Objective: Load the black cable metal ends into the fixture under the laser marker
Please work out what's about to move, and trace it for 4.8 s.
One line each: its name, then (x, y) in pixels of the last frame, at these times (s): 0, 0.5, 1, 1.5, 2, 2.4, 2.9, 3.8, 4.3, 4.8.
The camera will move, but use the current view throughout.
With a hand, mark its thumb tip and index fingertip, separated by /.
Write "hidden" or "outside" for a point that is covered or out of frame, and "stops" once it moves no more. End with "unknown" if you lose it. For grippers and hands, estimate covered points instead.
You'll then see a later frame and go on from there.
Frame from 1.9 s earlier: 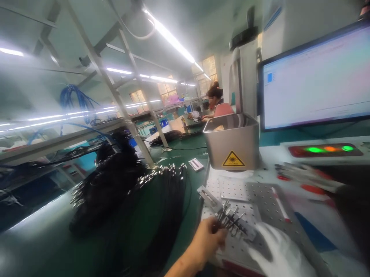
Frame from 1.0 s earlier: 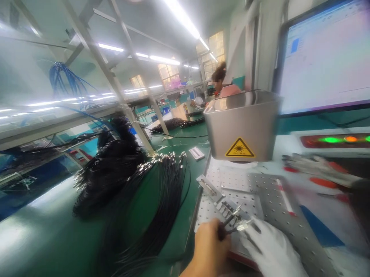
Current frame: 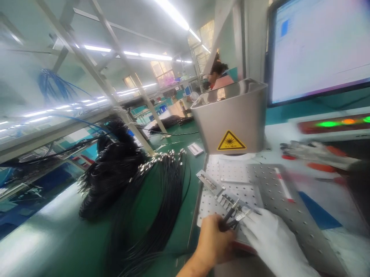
small bunch of black cables with metal ends: (226, 220) (221, 213) (222, 213) (223, 214) (221, 215) (220, 210) (219, 208) (223, 209) (220, 216) (224, 214)
left hand: (227, 235)/(224, 234) (222, 220)/(220, 222) (224, 221)/(219, 227) (226, 224)/(223, 227) (226, 224)/(218, 228) (221, 219)/(217, 219) (222, 213)/(219, 219) (224, 215)/(224, 216) (215, 206)/(215, 209) (217, 216)/(218, 216)
right hand: (248, 223)/(242, 224) (249, 219)/(240, 215) (248, 220)/(240, 216) (249, 222)/(240, 215) (248, 220)/(233, 212) (247, 218)/(232, 210) (250, 218)/(233, 210) (242, 214)/(231, 210) stops

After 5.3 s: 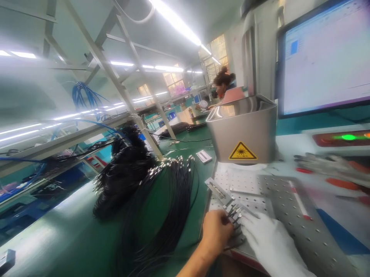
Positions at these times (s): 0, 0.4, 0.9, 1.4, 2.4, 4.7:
left hand: (228, 228)/(228, 228) (225, 221)/(224, 223) (226, 219)/(223, 224) (230, 221)/(228, 224) (221, 218)/(227, 214) (231, 224)/(232, 224)
right hand: (247, 222)/(237, 218) (243, 221)/(234, 217) (243, 222)/(234, 216) (246, 219)/(233, 212) (242, 216)/(230, 207) (236, 197)/(238, 202)

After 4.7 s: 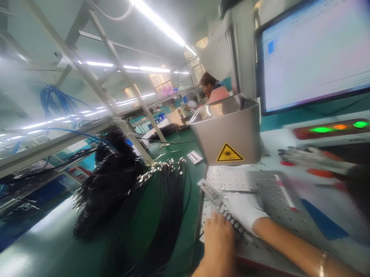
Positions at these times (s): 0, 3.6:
left hand: (226, 226)/(226, 225) (234, 228)/(233, 224)
right hand: (228, 197)/(231, 202) (250, 194)/(254, 196)

